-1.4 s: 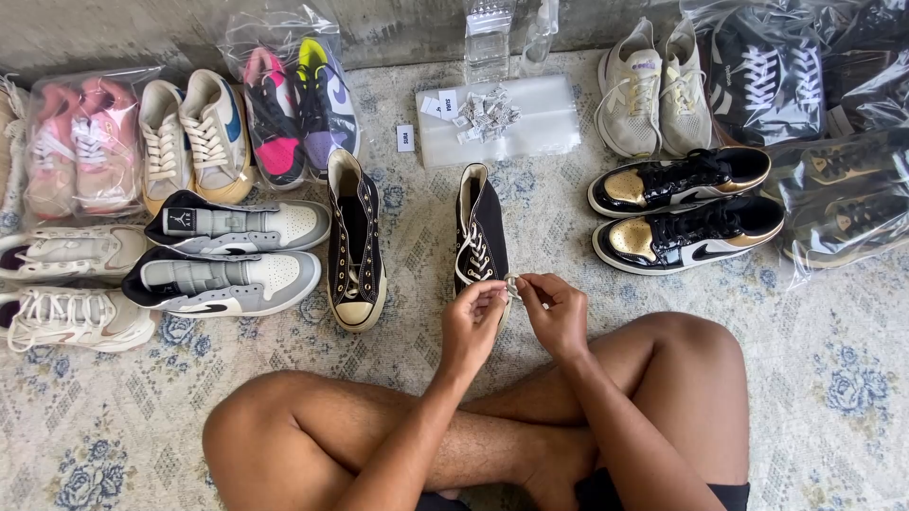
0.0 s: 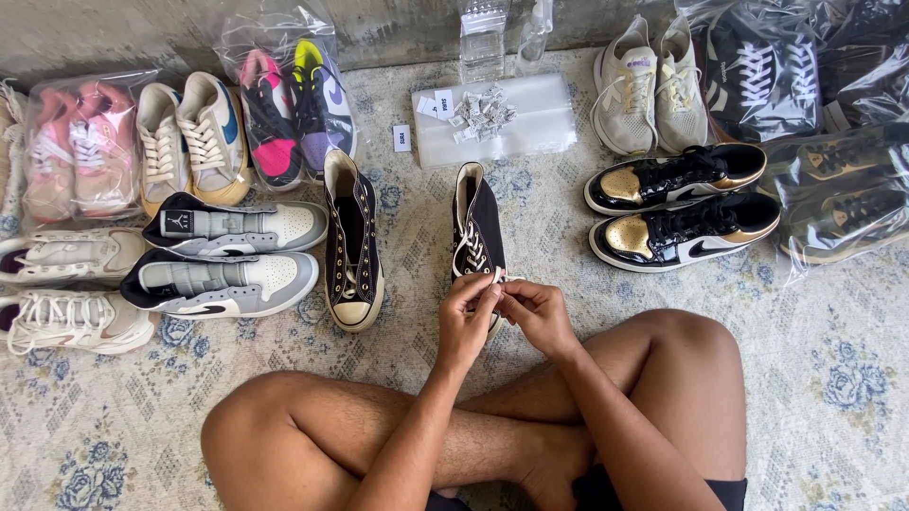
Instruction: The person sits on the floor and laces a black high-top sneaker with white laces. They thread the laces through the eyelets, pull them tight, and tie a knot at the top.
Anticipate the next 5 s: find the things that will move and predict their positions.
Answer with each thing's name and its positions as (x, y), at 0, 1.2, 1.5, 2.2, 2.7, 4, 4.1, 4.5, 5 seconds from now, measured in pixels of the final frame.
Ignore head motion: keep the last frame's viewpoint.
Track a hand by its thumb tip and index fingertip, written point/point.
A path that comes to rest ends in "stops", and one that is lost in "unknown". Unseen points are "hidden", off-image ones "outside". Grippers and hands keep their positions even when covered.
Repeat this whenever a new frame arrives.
white shoelace: (477, 263) (473, 282) (470, 277) (469, 272) (468, 259) (467, 260) (467, 263) (473, 275) (480, 273)
left hand: (494, 290)/(496, 274) (447, 272)/(457, 267) (426, 266)/(437, 261) (438, 261)/(451, 256) (488, 280)/(502, 277) (482, 278)/(494, 277) (470, 273)/(480, 266) (478, 278)/(486, 277) (479, 256)/(478, 260)
right hand: (499, 296)/(493, 294) (497, 298)/(491, 297) (516, 291)/(511, 287) (527, 301)/(524, 303) (497, 291)/(503, 285) (490, 293)/(485, 298) (492, 298)/(489, 304) (510, 323)/(513, 332) (509, 338)/(514, 343)

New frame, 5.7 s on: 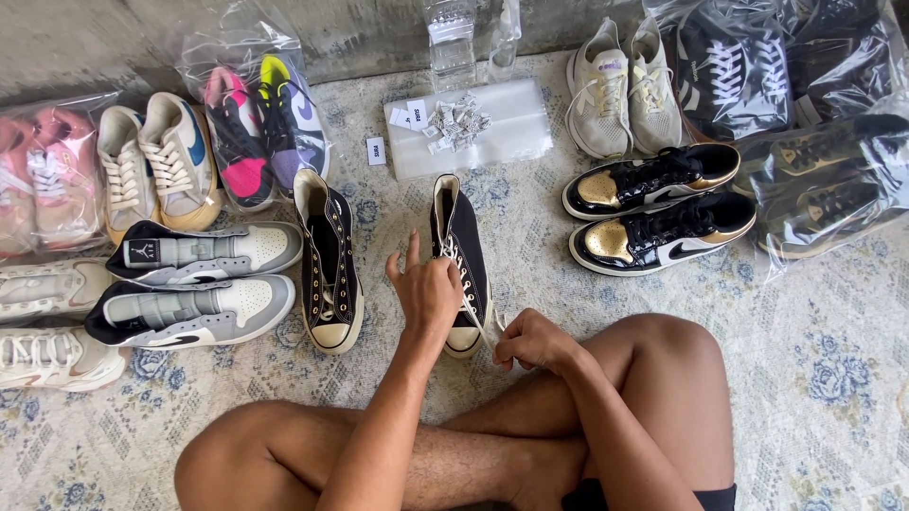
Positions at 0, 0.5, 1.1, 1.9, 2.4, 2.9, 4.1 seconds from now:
white shoelace: (466, 291) (467, 296) (472, 300) (463, 300) (456, 270) (455, 283) (457, 279)
left hand: (450, 265)/(452, 275) (448, 257)/(449, 260) (449, 270)/(454, 277) (453, 270)/(455, 278) (456, 266)/(460, 278) (446, 285)/(444, 276) (445, 282)/(445, 267)
right hand: (495, 360)/(503, 365) (491, 369)/(495, 374) (488, 288)/(483, 282) (460, 298)/(465, 282) (451, 300)/(462, 275) (461, 288)/(473, 260) (480, 262)/(463, 260)

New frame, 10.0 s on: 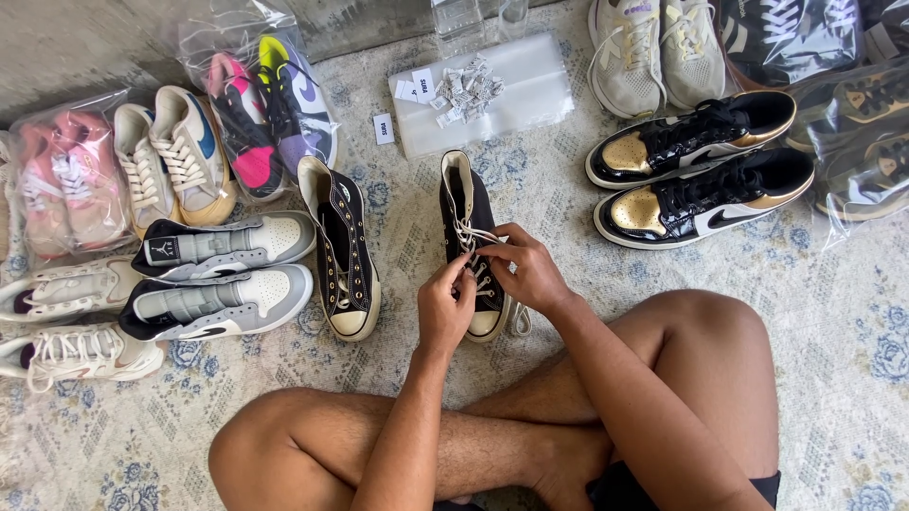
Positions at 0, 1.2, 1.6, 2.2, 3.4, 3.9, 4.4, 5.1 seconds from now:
left hand: (467, 274)/(471, 254) (461, 287)/(468, 273) (459, 286)/(468, 274) (461, 290)/(468, 276) (472, 291)/(473, 284) (475, 289)/(474, 287) (475, 300)/(472, 293) (458, 299)/(462, 297)
right hand: (497, 260)/(481, 255) (496, 268)/(485, 263) (498, 267)/(485, 262) (498, 267)/(485, 262) (501, 271)/(492, 275) (496, 280)/(492, 271) (485, 284)/(483, 282) (489, 279)/(495, 279)

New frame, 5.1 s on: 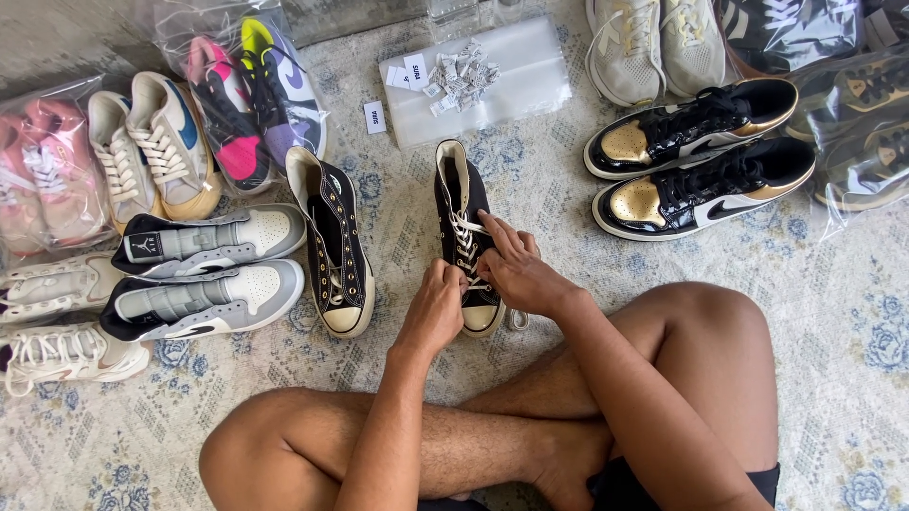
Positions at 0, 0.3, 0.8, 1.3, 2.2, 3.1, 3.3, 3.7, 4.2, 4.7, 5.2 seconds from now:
left hand: (454, 293)/(457, 291) (470, 289)/(462, 288) (462, 289)/(457, 291) (458, 274)/(457, 274) (471, 294)/(468, 289) (460, 270)/(464, 263) (458, 268)/(462, 263) (453, 267)/(454, 265) (469, 270)/(463, 255) (461, 266)/(454, 268) (456, 268)/(454, 270)

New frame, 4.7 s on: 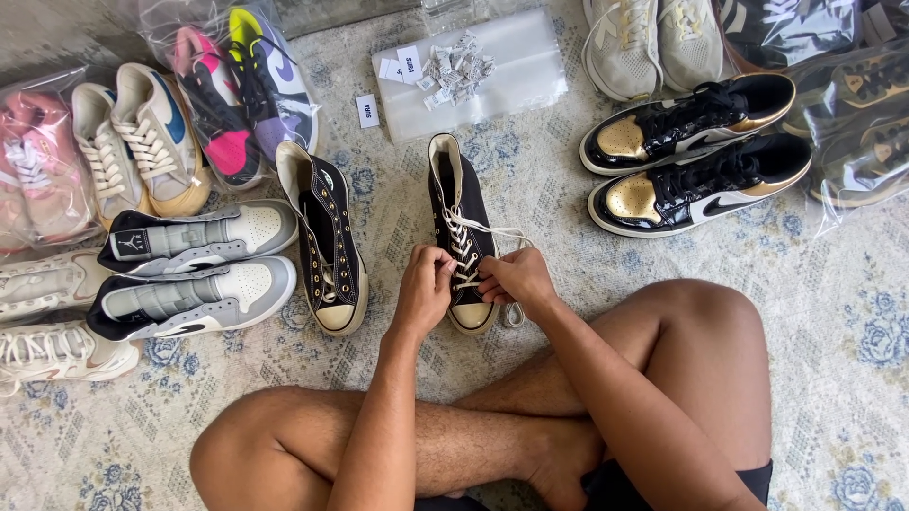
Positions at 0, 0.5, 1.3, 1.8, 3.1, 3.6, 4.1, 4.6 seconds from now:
left hand: (453, 264)/(446, 265) (449, 265)/(446, 268) (449, 266)/(447, 268) (451, 261)/(446, 254) (454, 240)/(453, 239) (443, 244)/(439, 241) (449, 239)/(451, 242) (460, 242)/(454, 242)
right hand: (484, 269)/(482, 278) (476, 255)/(478, 263) (470, 250)/(468, 263) (470, 246)/(474, 257) (475, 236)/(477, 247) (466, 239)/(474, 252) (472, 246)/(480, 251) (472, 244)/(478, 250)

